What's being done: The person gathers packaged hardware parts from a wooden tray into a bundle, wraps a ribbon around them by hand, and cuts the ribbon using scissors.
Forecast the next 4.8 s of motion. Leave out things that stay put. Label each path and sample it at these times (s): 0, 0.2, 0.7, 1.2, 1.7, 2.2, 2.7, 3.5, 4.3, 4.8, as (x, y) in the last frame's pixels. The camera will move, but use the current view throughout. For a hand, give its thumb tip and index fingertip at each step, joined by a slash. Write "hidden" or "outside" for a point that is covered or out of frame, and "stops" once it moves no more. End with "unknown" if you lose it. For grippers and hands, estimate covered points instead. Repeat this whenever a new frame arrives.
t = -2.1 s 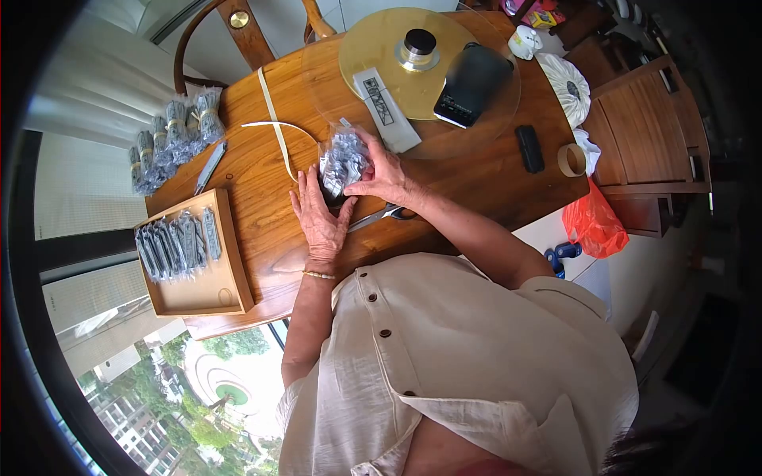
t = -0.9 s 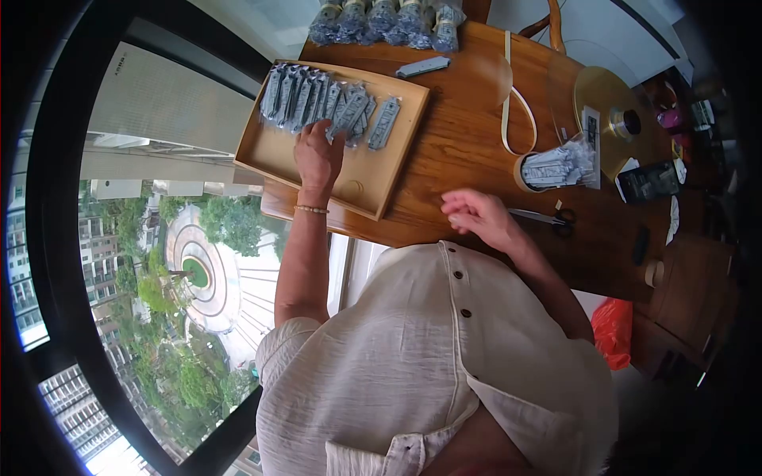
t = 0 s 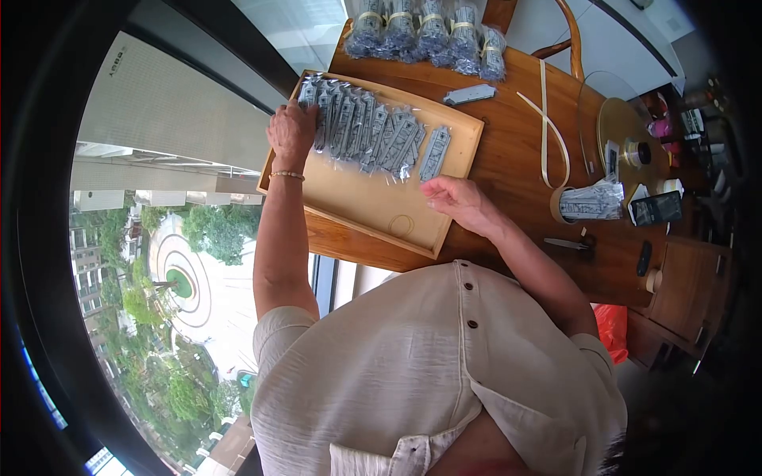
bundle of bagged grey metal parts: hidden (332, 118) (341, 123) (355, 137) (365, 150) (371, 151) (373, 150) (408, 181) (502, 268) (509, 246)
left hand: (314, 107)/(299, 108) (330, 115)/(312, 111) (340, 121)/(311, 102) (350, 130)/(327, 116) (364, 145)/(354, 141) (371, 155)/(355, 135) (380, 155)/(342, 111) (420, 185)/(411, 155) (513, 262)/(512, 245) (503, 217)/(515, 249)
right hand: (429, 204)/(425, 191) (428, 204)/(424, 193) (409, 185)/(403, 164) (370, 150)/(375, 134) (370, 150)/(372, 147) (377, 156)/(376, 149) (388, 157)/(382, 146) (416, 165)/(428, 164) (511, 257)/(500, 239) (518, 250)/(517, 237)

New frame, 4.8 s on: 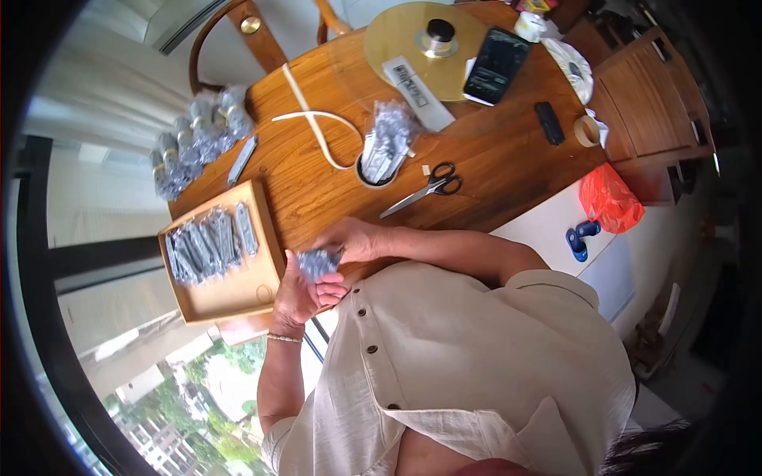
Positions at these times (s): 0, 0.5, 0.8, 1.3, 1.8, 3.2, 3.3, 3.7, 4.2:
bundle of bagged grey metal parts: (318, 263) (309, 243) (309, 243) (309, 248) (310, 255) (304, 260) (304, 261) (306, 262) (312, 253)
left hand: (290, 248)/(333, 258) (332, 255)/(294, 219) (327, 264)/(299, 227) (331, 258)/(293, 228) (334, 261)/(295, 235) (328, 261)/(291, 242) (330, 261)/(287, 237) (326, 260)/(297, 238) (339, 258)/(295, 234)
right hand: (330, 259)/(319, 251) (322, 260)/(302, 234) (332, 259)/(301, 224) (328, 252)/(309, 231) (321, 260)/(299, 237) (321, 254)/(305, 243) (321, 255)/(306, 245) (322, 261)/(302, 237) (324, 255)/(308, 219)

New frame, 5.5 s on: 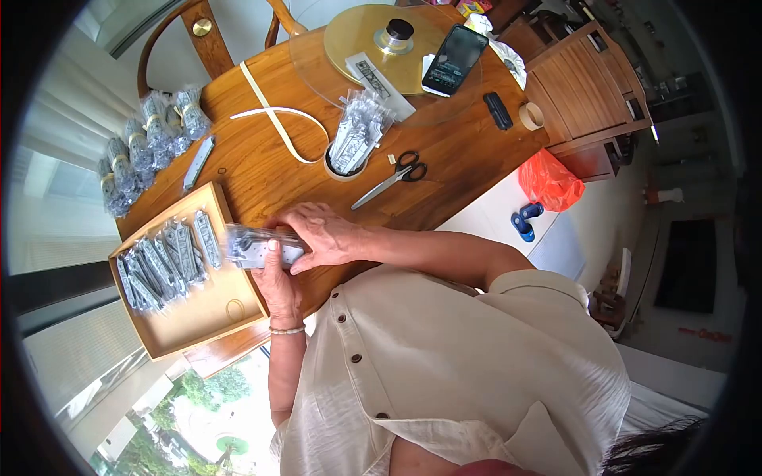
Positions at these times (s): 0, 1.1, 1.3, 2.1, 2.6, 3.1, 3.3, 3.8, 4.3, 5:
bundle of bagged grey metal parts: (267, 249) (274, 226) (276, 224) (282, 241) (284, 235) (290, 230) stops
left hand: (273, 242)/(270, 223) (289, 215)/(293, 208) (292, 216)/(294, 206) (284, 244)/(298, 219) (293, 239)/(297, 218) (298, 238)/(298, 217) (297, 236)/(298, 216) (292, 239)/(297, 216) (293, 233)/(300, 216) (295, 230)/(303, 216)
right hand: (298, 269)/(277, 221) (314, 243)/(311, 215) (313, 249)/(314, 215) (310, 249)/(303, 222) (315, 232)/(308, 219) (318, 230)/(325, 219) (316, 231)/(326, 218) (321, 228)/(330, 215) (317, 238)/(328, 220) (318, 243)/(326, 216)

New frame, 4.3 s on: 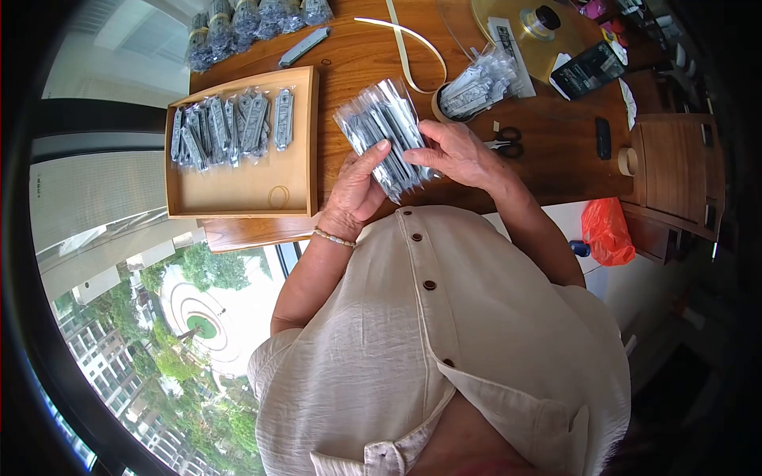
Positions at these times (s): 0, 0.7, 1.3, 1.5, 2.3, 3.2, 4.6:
bundle of bagged grey metal parts: (386, 139) (385, 139) (385, 138) (384, 139) (385, 138) (381, 139) (368, 128)
left hand: (385, 143)/(397, 132) (387, 141)/(399, 134) (386, 142)/(398, 132) (378, 138)/(396, 132) (381, 138)/(397, 133) (394, 140)/(401, 138) (382, 120)/(393, 124)
right hand: (407, 158)/(423, 148) (405, 164)/(422, 144) (399, 169)/(419, 142) (406, 164)/(421, 142) (403, 171)/(416, 139) (392, 177)/(394, 136) (397, 163)/(398, 143)

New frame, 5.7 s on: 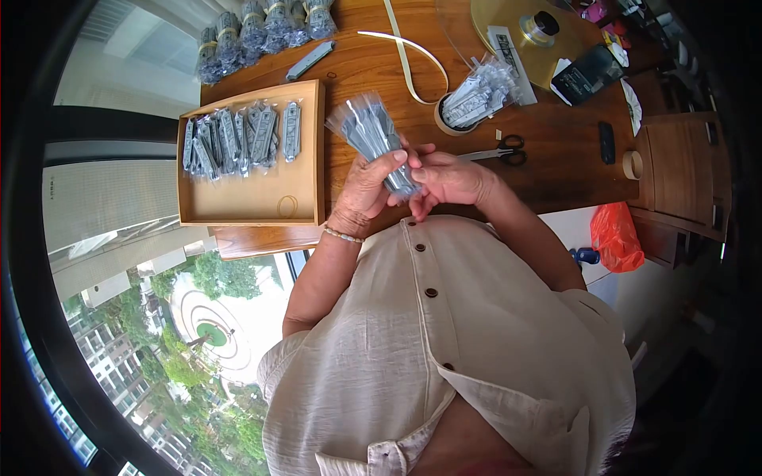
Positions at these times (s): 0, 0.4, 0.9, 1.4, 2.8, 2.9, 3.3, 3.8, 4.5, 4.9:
bundle of bagged grey metal parts: (376, 145) (401, 152) (408, 150) (404, 148) (397, 159) (399, 152) (420, 132) (420, 115) (410, 114) (418, 110)
bundle of bagged grey metal parts: (479, 95) (479, 95) (479, 95) (479, 95) (479, 95) (479, 95) (478, 94) (477, 95) (454, 109) (453, 107)
left hand: (401, 153)/(408, 140) (428, 172)/(426, 160) (431, 173)/(425, 146) (423, 167)/(426, 161) (426, 179)/(425, 174) (426, 169)/(424, 166) (447, 144)/(445, 143) (449, 124)/(449, 125) (440, 122)/(438, 115) (445, 120)/(443, 117)
right hand: (415, 171)/(399, 181) (387, 169)/(394, 94) (389, 137)/(388, 101) (377, 132)/(382, 104) (478, 166)/(482, 134) (504, 153)/(511, 124) (493, 117)/(495, 72) (485, 119)/(473, 67) (466, 137)/(440, 83) (459, 133)/(439, 92)

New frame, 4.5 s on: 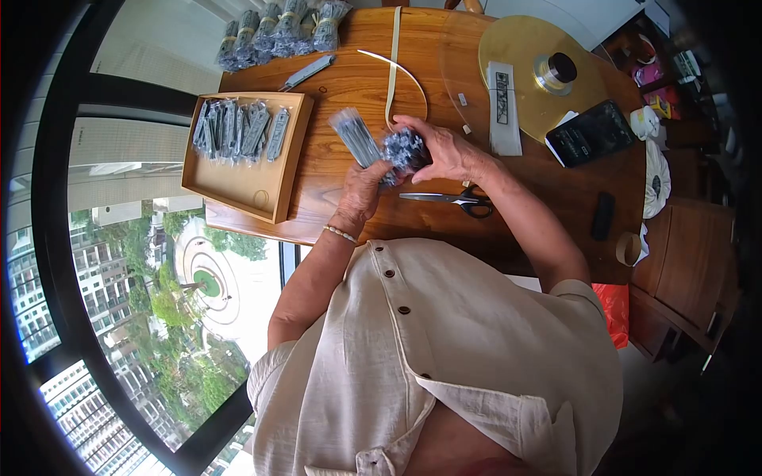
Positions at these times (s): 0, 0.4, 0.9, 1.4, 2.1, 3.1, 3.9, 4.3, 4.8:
bundle of bagged grey metal parts: (363, 146) (372, 143) (373, 142) (375, 144) (343, 147) (374, 151) (369, 167) (360, 176) (363, 192)
bundle of bagged grey metal parts: (405, 150) (409, 146) (407, 147) (409, 147) (435, 118) (407, 151) (393, 167) (385, 175) (387, 192)
left hand: (389, 160)/(394, 152) (397, 158)/(399, 154) (399, 159)/(399, 152) (401, 161)/(403, 156) (365, 155)/(374, 151) (395, 178)/(401, 159) (397, 201)/(397, 176) (381, 214)/(391, 185) (389, 237)/(399, 205)
right hand: (415, 179)/(396, 121) (411, 173)/(399, 128) (409, 170)/(397, 133) (406, 167)/(401, 137) (425, 130)/(417, 111) (396, 161)/(388, 153) (375, 179)/(369, 162) (383, 200)/(371, 170) (383, 215)/(380, 189)

